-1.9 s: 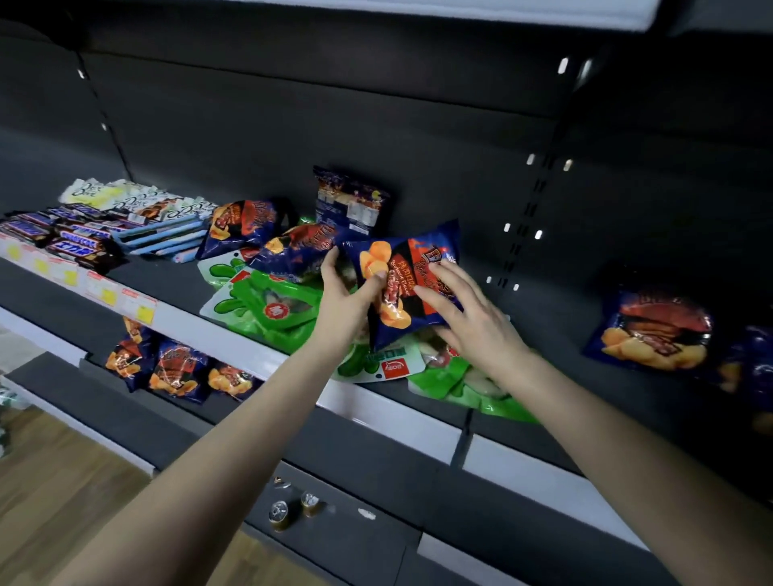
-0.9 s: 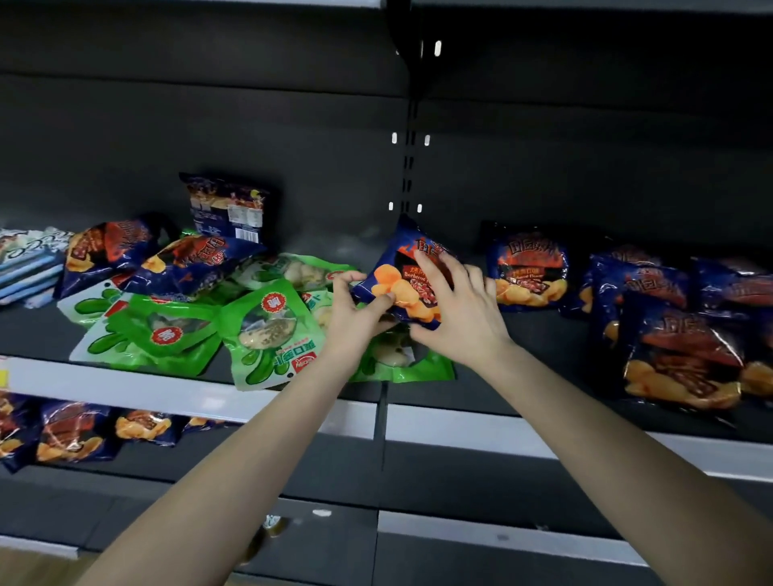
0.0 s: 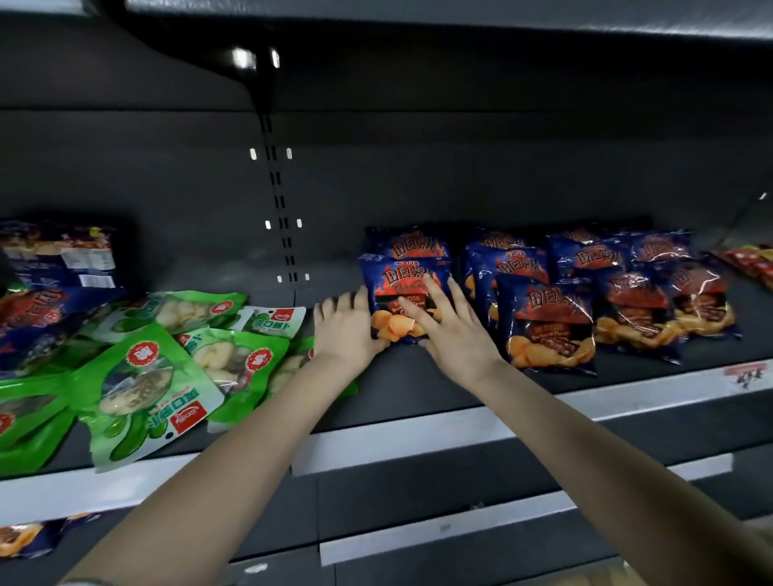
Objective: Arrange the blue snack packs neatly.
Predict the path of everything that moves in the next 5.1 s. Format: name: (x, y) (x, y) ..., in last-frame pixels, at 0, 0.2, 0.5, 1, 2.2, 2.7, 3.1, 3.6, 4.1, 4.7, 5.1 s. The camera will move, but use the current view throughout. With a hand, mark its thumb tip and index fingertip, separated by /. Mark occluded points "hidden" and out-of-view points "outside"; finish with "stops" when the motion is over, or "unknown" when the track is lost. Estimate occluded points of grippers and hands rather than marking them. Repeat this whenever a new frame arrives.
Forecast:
blue chip bag: (406, 296) (412, 296) (421, 291) (425, 285) (376, 305) stops
blue chip bag: (42, 320) (42, 320) (42, 320) (42, 320) (42, 320) (42, 320) (42, 320) (46, 335) (74, 335) (76, 333) (97, 329)
left hand: (390, 338)/(361, 281) (391, 333)/(366, 276) (406, 337)/(381, 275) (397, 337)/(374, 283) (231, 334)/(210, 304) (70, 403)/(49, 384) outside outside outside outside outside
right hand: (423, 336)/(403, 291) (416, 336)/(415, 287) (435, 330)/(426, 273) (441, 330)/(409, 272) (244, 326)/(234, 287) (85, 363)/(65, 321) (20, 397)/outside outside (6, 421)/outside (58, 377)/outside (123, 362)/(35, 356)

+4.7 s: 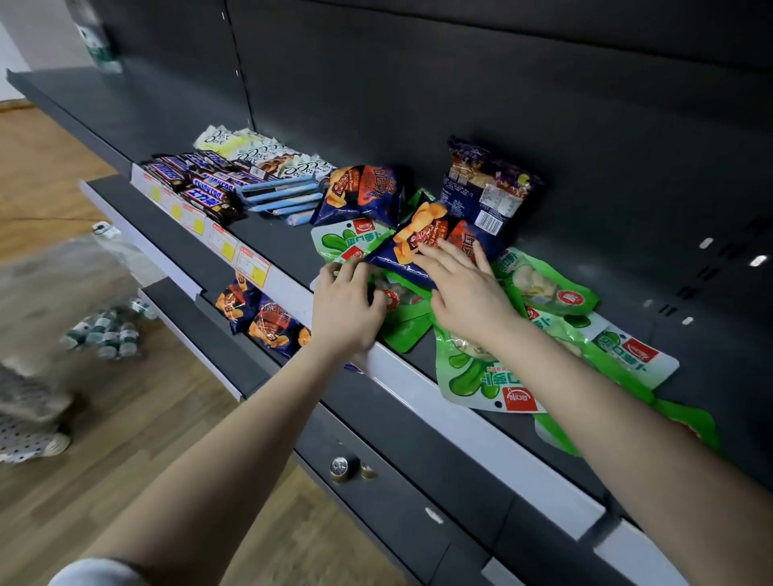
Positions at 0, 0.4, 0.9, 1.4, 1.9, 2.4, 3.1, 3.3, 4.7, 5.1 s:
blue chip bag: (429, 244) (443, 250) (471, 266) (469, 281) (434, 305) (469, 279) outside outside outside outside
left hand: (378, 285)/(369, 273) (379, 257)/(377, 267) (450, 275)/(438, 221) (438, 264)/(421, 246) (388, 289)/(387, 313) (411, 269)/(415, 263) (683, 342)/(679, 329) outside outside outside
right hand: (434, 287)/(412, 245) (478, 304)/(434, 264) (525, 308)/(481, 292) (477, 317)/(489, 270) (424, 347)/(444, 254) (469, 319)/(514, 233) outside outside outside outside

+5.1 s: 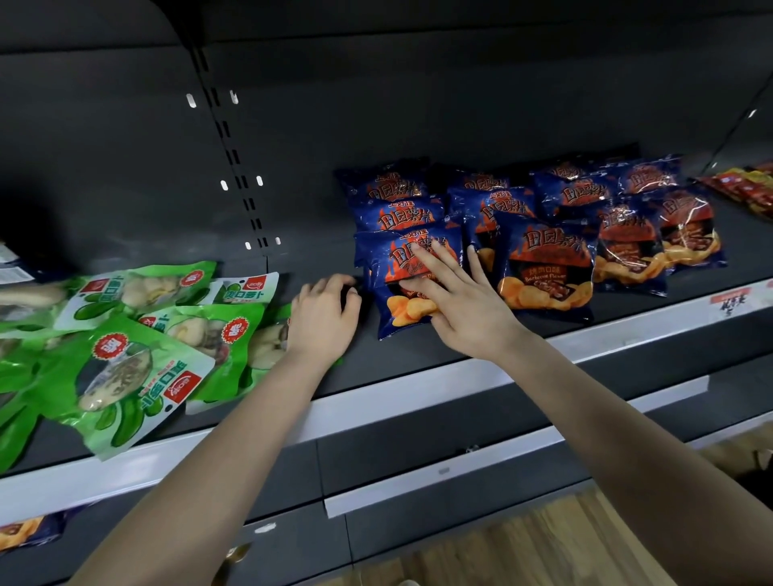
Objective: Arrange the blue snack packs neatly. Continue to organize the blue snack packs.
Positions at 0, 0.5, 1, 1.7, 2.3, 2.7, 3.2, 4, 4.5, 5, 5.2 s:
blue chip bag: (546, 268) (546, 268) (546, 268) (516, 263) (511, 258) (510, 251) (525, 259) hidden hidden hidden hidden
left hand: (348, 291)/(349, 282) (347, 290)/(348, 283) (351, 286)/(350, 276) (453, 286)/(455, 253) (453, 295)/(456, 256) (452, 294)/(450, 253) (403, 257)/(399, 219) (67, 364)/(28, 329) outside outside outside
right hand: (437, 306)/(405, 279) (459, 271)/(446, 240) (497, 271)/(528, 224) (484, 289)/(512, 230) (477, 284)/(499, 223) (473, 274)/(496, 218) (415, 242)/(419, 190) (107, 322)/(83, 274) outside outside outside

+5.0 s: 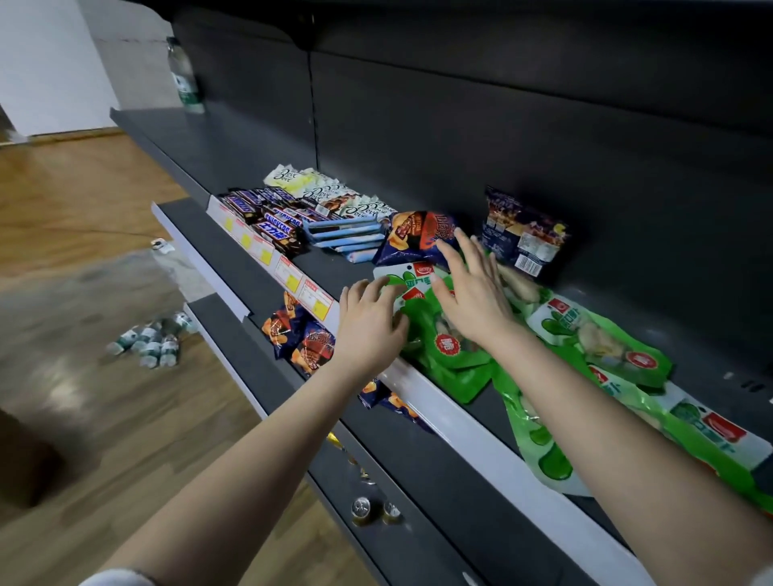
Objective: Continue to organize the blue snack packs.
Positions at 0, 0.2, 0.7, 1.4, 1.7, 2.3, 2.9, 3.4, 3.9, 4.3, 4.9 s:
blue chip bag: (418, 236) (418, 236) (416, 235) (419, 236) (411, 232) (460, 275) (516, 320) (507, 314) (508, 318) (546, 325) outside
left hand: (399, 310)/(402, 285) (395, 301)/(400, 287) (393, 298)/(404, 289) (385, 276)/(390, 259) (380, 255)/(385, 238) (427, 261)/(440, 244) (479, 294)/(492, 283) (475, 297)/(487, 289) (477, 294)/(488, 290) (520, 285)/(539, 286) (712, 391)/(724, 397)
right hand: (433, 274)/(441, 239) (426, 268)/(436, 230) (432, 266)/(421, 228) (439, 261)/(424, 230) (436, 260)/(424, 230) (510, 302)/(492, 280) (599, 346)/(610, 288) (471, 326)/(547, 293) (471, 334)/(544, 290) (511, 335)/(592, 285) outside

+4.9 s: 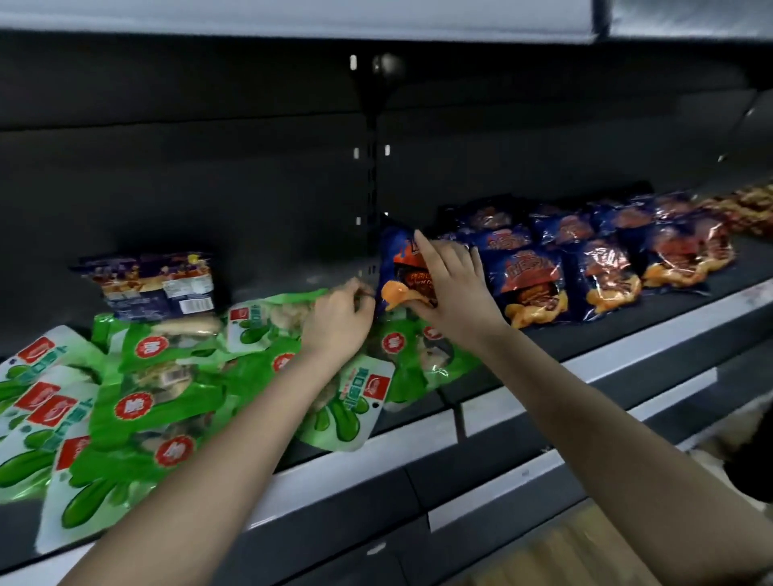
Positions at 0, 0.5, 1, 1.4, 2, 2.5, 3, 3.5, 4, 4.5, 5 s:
blue chip bag: (411, 272) (436, 272) (413, 268) stops
blue chip bag: (151, 285) (151, 285) (151, 285) (151, 285) (151, 285) (151, 285) (109, 300) (142, 319) (168, 340) (159, 357) (165, 361)
left hand: (362, 294)/(369, 292) (430, 333)/(419, 320) (390, 328)/(390, 313) (387, 329)/(389, 311) (379, 308)/(377, 296) (240, 327)/(247, 318) (138, 401)/(145, 379) (130, 405)/(116, 395) (134, 388)/(93, 371) (114, 392)/(101, 367) (107, 408)/(107, 366)
right hand: (405, 297)/(420, 230) (454, 290)/(437, 236) (426, 286)/(407, 236) (414, 297)/(403, 241) (399, 295)/(379, 238) (244, 286)/(230, 241) (142, 310)/(121, 247) (184, 348)/(170, 329) (216, 378)/(200, 363) (160, 357)/(156, 313) (151, 395)/(157, 314)

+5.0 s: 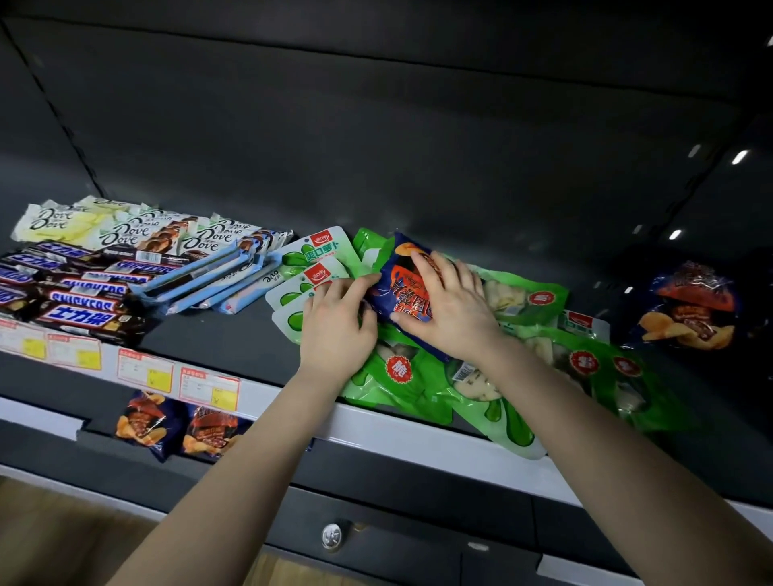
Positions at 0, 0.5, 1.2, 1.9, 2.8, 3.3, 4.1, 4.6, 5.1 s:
blue chip bag: (411, 290) (409, 289) (452, 289) (440, 310) (496, 285) (709, 334) (708, 344) (692, 334) (698, 334)
green snack pouch: (638, 390) (638, 390) (638, 390) (638, 390) (638, 390) (638, 390) (647, 405) (608, 353) (605, 353)
left hand: (366, 307)/(373, 275) (364, 297)/(355, 269) (431, 309)/(427, 256) (391, 284)/(400, 250) (455, 255)/(448, 201) (663, 299)/(673, 247) (626, 419)/(624, 380) (615, 376)/(581, 334) (612, 377)/(586, 339)
right hand: (393, 312)/(418, 248) (397, 303)/(426, 250) (472, 291)/(476, 300) (449, 348)/(458, 272) (501, 318)/(518, 244) (707, 371)/(765, 299) (740, 388)/(764, 323) (737, 388)/(752, 315) (717, 381)/(735, 312)

